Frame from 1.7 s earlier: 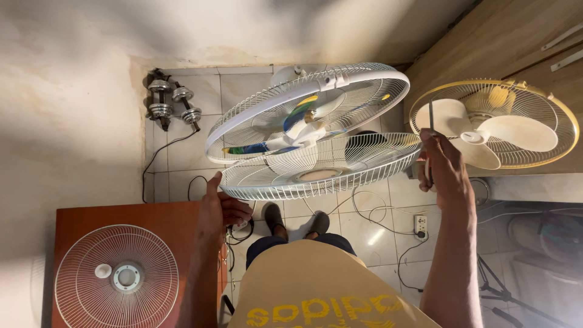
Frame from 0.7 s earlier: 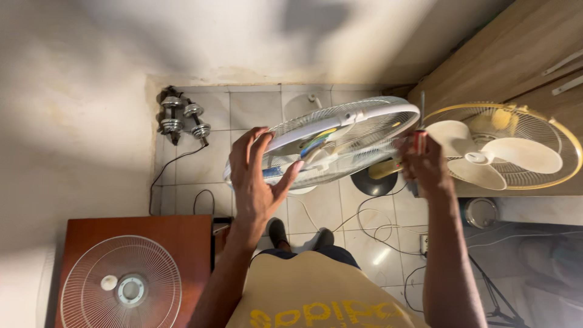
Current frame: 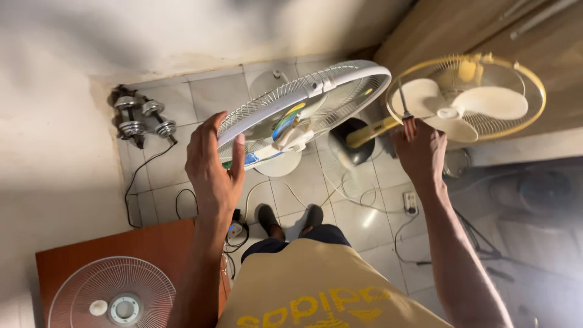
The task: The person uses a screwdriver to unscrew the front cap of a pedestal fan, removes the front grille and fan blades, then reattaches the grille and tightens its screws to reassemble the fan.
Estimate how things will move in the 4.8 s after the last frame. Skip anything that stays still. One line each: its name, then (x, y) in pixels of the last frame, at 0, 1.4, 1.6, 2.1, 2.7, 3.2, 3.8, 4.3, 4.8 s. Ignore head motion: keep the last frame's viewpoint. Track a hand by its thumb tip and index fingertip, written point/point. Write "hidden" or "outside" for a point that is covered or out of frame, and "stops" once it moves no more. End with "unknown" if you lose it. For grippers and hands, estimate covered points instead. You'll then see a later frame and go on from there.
white wire front fan grille: (308, 166) (308, 166) (308, 166) (308, 166) (308, 166) (308, 166) (314, 177) (331, 198) (338, 206)
red and white handled screwdriver: (407, 117) (371, 235) (371, 242) (351, 224) (325, 222) (324, 213) (326, 215) (345, 221) (390, 220)
left hand: (241, 133)/(223, 113) (226, 133)/(224, 120) (237, 157)/(212, 140) (317, 214)/(316, 209) (298, 210)/(295, 209) (285, 216)/(283, 215) (292, 212)/(293, 205) (311, 217)/(309, 214) (309, 213)/(306, 214)
right hand: (398, 133)/(407, 135) (365, 242)/(370, 242) (365, 247)/(370, 249) (345, 224)/(347, 230) (322, 221)/(321, 226) (318, 209)/(318, 217) (318, 211)/(315, 211) (335, 219)/(331, 230) (375, 217)/(369, 221)

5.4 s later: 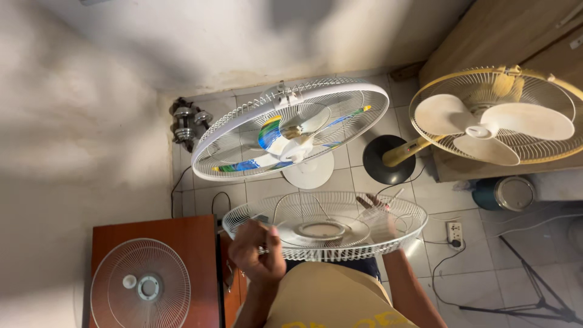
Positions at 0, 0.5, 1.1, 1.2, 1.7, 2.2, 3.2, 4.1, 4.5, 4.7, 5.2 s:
white wire front fan grille: (322, 228) (319, 219) (313, 200) (313, 196) (316, 189) (315, 188) (314, 177) (313, 146) (314, 139) (312, 137) (302, 131)
red and white handled screwdriver: (389, 204) (378, 169) hidden hidden hidden hidden hidden (352, 166) (347, 161) (346, 159) (392, 126)
white pedestal fan with painted blades: (291, 133) (291, 133) (291, 133) (291, 133) (291, 133) (291, 133) (288, 133) (291, 119) (290, 114) (288, 113) (273, 100)
left hand: (272, 224)/(268, 247) (232, 225)/(233, 255) (221, 190)/(221, 211) (221, 178)/(222, 201) (223, 176)/(226, 198) (231, 172)/(232, 195) (221, 146)/(210, 152) (281, 148)/(234, 107) (285, 141)/(241, 108) (283, 139)/(239, 110) (277, 138)/(238, 109)
right hand: (382, 194)/(363, 186) (371, 169)/(356, 164) (361, 163)/(346, 156) (365, 162)/(349, 154) (370, 155)/(352, 148) (371, 151)/(350, 143) (364, 149)/(347, 145) (354, 143)/(351, 150) (350, 135)/(347, 140) (349, 132)/(344, 137) (377, 123)/(374, 126)

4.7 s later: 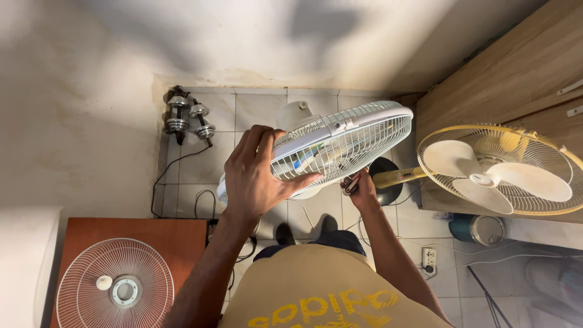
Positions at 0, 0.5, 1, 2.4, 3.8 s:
white wire front fan grille: (322, 158) (327, 154) (315, 162) (325, 169) (326, 169)
red and white handled screwdriver: (353, 184) (404, 161) (387, 130) (307, 130) (301, 141)
white pedestal fan with painted blades: (314, 138) (327, 133) (313, 149) (304, 167) (308, 169)
left hand: (319, 173)/(279, 137) (313, 170)/(278, 134) (314, 177)/(273, 140) (325, 178)/(285, 143) (331, 170)/(294, 137)
right hand: (359, 159)/(353, 162) (390, 155)/(386, 158) (364, 139)/(367, 106) (332, 150)/(316, 123) (322, 149)/(319, 138)

